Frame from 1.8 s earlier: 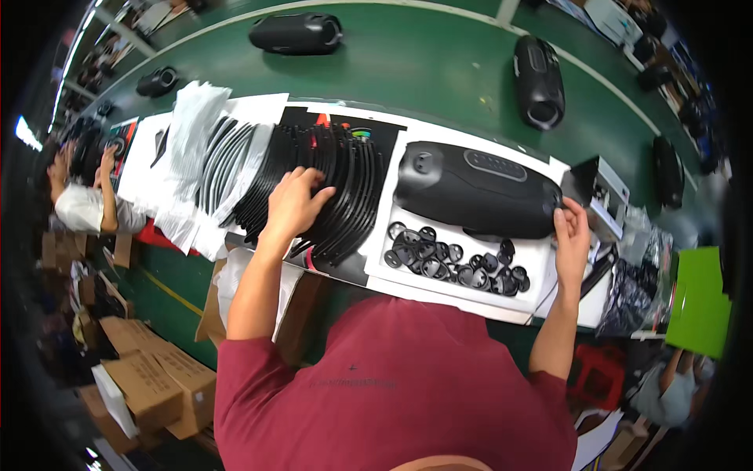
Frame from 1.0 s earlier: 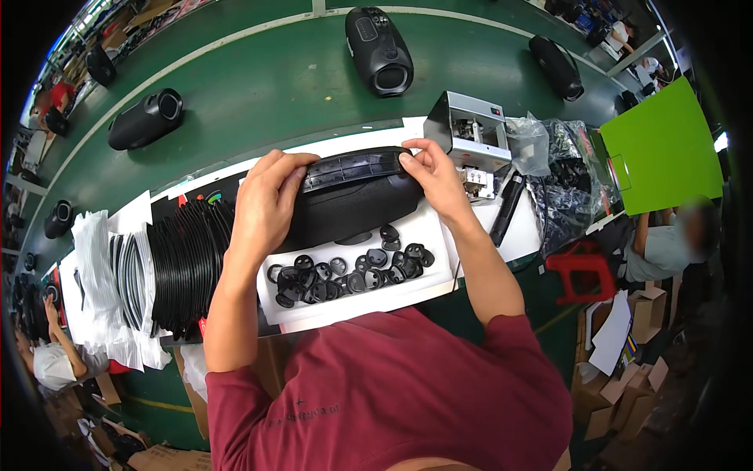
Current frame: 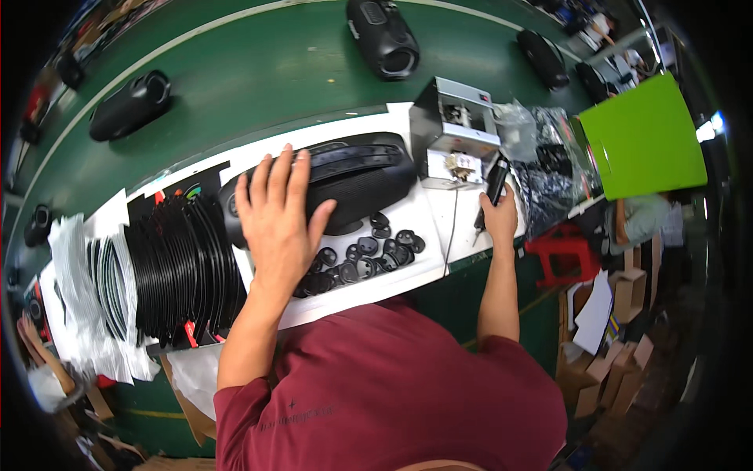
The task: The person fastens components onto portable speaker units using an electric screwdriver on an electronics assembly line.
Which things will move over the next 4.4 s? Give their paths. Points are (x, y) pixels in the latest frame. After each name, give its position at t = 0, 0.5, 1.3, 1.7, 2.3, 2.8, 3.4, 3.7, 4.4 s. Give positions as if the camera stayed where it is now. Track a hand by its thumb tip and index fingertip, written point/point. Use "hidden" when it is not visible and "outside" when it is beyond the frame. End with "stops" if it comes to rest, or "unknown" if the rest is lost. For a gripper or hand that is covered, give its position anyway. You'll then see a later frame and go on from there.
black electric screwdriver: (492, 192) (571, 195) (536, 121) (482, 89) (540, 138) (523, 145) (498, 102) (497, 103) (504, 106)
curved black plastic handle: (324, 162) (339, 163) (343, 164) (337, 166) (342, 166) stops
right hand: (484, 196)/(507, 185) (576, 205)/(585, 160) (597, 183)/(526, 75) (550, 135)/(450, 67) (581, 183)/(513, 98) (557, 167)/(495, 126) (565, 158)/(463, 75) (568, 160)/(468, 75) (538, 145)/(432, 90)

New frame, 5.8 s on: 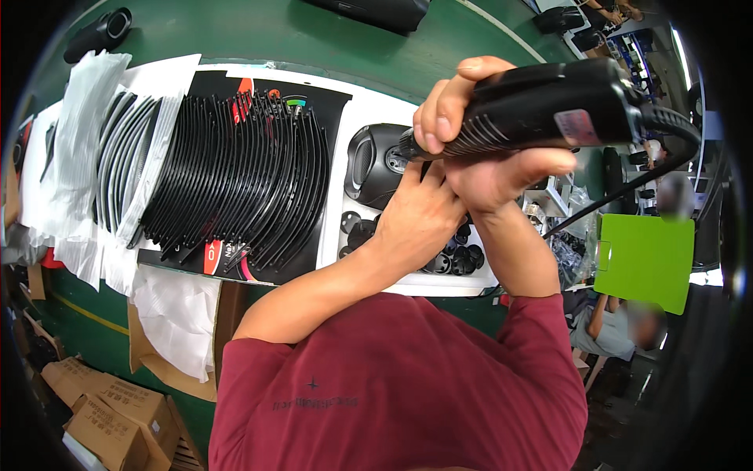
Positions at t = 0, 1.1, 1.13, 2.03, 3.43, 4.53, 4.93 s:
black portable speaker: (418, 168) (418, 168) (418, 168) (418, 168) (440, 159) (302, 14) (333, 0)
black electric screwdriver: (524, 112) (599, 232) (595, 231) (584, 168) (595, 249) (540, 249) (540, 249)
curved black plastic handle: hidden (468, 168) (470, 168) (412, 159) (472, 130) hidden hidden
left hand: (460, 214)/(471, 172) (445, 215)/(483, 165) (445, 214)/(482, 165) (457, 220)/(475, 181) (472, 145)/(454, 114) (332, 10)/outside (377, 220)/(388, 208)
right hand: (589, 196)/(449, 53) (622, 263)/(607, 208) (618, 259)/(602, 208) (637, 272)/(589, 100) (622, 257)/(610, 242) (465, 236)/(462, 220) (470, 231)/(466, 220)

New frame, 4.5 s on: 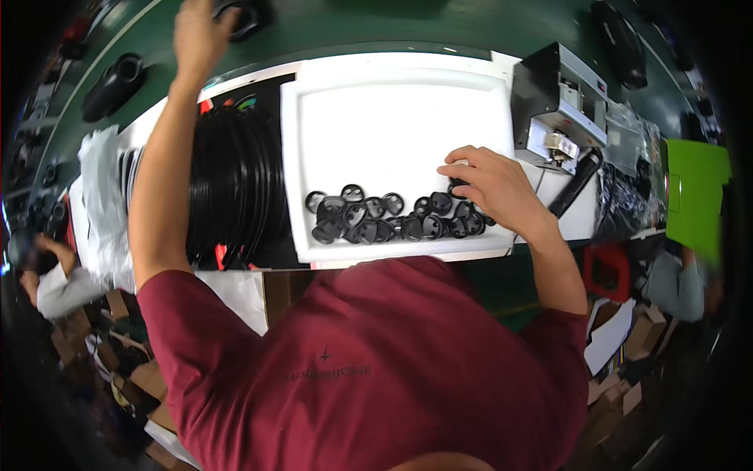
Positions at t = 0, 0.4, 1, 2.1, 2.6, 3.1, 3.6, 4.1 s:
black portable speaker: (239, 16) outside stops
black portable speaker: outside outside outside outside outside outside (397, 124) (395, 132)
small round black cap: hidden (355, 188) (343, 145) outside outside outside (324, 110) (325, 126)
small round black cap: (459, 185) (476, 173) (477, 126) outside outside hidden hidden hidden
left hand: (237, 11)/outside (348, 192)/(359, 175) (352, 157)/(340, 147) outside outside outside (302, 110)/(295, 126) (236, 202)/(225, 193)
right hand: (461, 188)/(452, 170) (470, 180)/(463, 169) (480, 127)/(480, 117) outside outside outside (528, 89)/(531, 98) (517, 121)/(519, 117)

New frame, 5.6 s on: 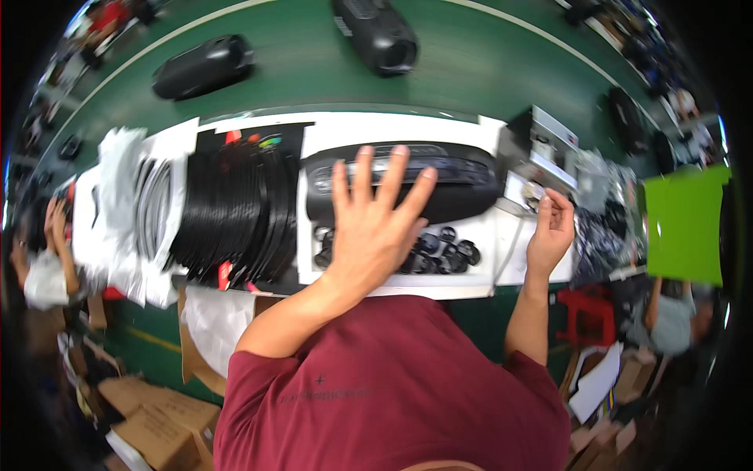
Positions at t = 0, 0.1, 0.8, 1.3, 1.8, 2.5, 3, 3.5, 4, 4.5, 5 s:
black electric screwdriver: hidden (550, 225) (628, 246) (591, 191) (607, 166) (579, 142) (596, 196) (618, 202) (582, 151) (613, 188) (587, 190)
curved black plastic handle: (406, 168) (409, 162) (433, 165) (433, 166) (429, 169) (432, 168) (433, 167) (431, 169) (426, 170) (433, 172) (427, 168)
left hand: (412, 225)/(432, 173) (406, 222)/(426, 172) (401, 213)/(420, 167) (401, 214)/(419, 168) (402, 220)/(420, 172) (411, 217)/(430, 174) (406, 215)/(422, 170) stops
right hand: (539, 198)/(546, 191) (551, 220)/(564, 220) (629, 271)/(642, 221) (599, 218)/(576, 168) (637, 234)/(609, 114) (601, 182)/(538, 108) (613, 224)/(583, 166) (646, 265)/(612, 158) (619, 203)/(543, 123) (629, 229)/(571, 132) (609, 216)/(571, 168)

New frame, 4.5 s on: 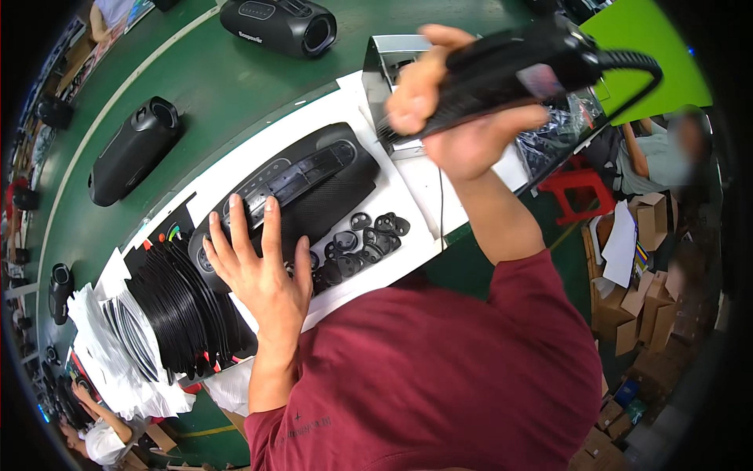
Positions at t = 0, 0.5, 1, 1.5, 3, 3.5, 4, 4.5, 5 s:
black electric screwdriver: (494, 80) (471, 96) (97, 380) (90, 364) (472, 102) (216, 311) (95, 381) (100, 383) (527, 127)
curved black plastic handle: (292, 184) (281, 186) (258, 204) (244, 221) (276, 187) (271, 200) (244, 224) (249, 228) (267, 185)
left hand: (295, 241)/(271, 199) (295, 242)/(272, 199) (298, 241)/(281, 204) (296, 243)/(274, 210) (302, 246)/(269, 202) (313, 243)/(281, 200) (300, 244)/(269, 206) (308, 249)/(278, 216) (254, 210)/(234, 192)
right hand: (549, 125)/(403, 43) (523, 110)/(448, 78) (290, 419)/(48, 283) (136, 297)/(83, 262) (534, 103)/(470, 69) (607, 348)/(182, 159) (154, 340)/(112, 289) (153, 342)/(125, 302) (574, 103)/(540, 91)

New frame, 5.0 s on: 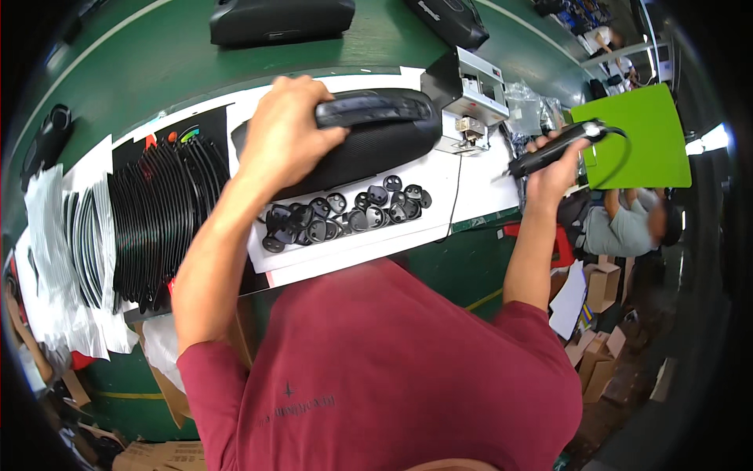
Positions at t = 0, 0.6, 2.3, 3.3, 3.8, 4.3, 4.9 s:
black portable speaker: (341, 141) (140, 32) (209, 13) stops
black portable speaker: (282, 20) (282, 20) (282, 20) (370, 15) (357, 14) (346, 53) (337, 138)
black electric screwdriver: (555, 148) (499, 169) (497, 189) hidden hidden hidden hidden
curved black plastic handle: (351, 111) hidden outside stops
small round black cap: hidden hidden (318, 65) outside (304, 1) (258, 46) (272, 133)
small round black cap: hidden hidden outside (422, 7) hidden hidden hidden
left hand: (336, 124)/(321, 101) (116, 11)/(114, 17) (324, 67)/(330, 53) outside outside/(295, 8) (244, 33)/(237, 53) (197, 224)/(180, 208)
right hand: (587, 146)/(563, 132) (495, 167)/(512, 159) outside outside/(413, 10) (409, 0)/(419, 15) (439, 44)/(442, 28) (436, 125)/(438, 104)

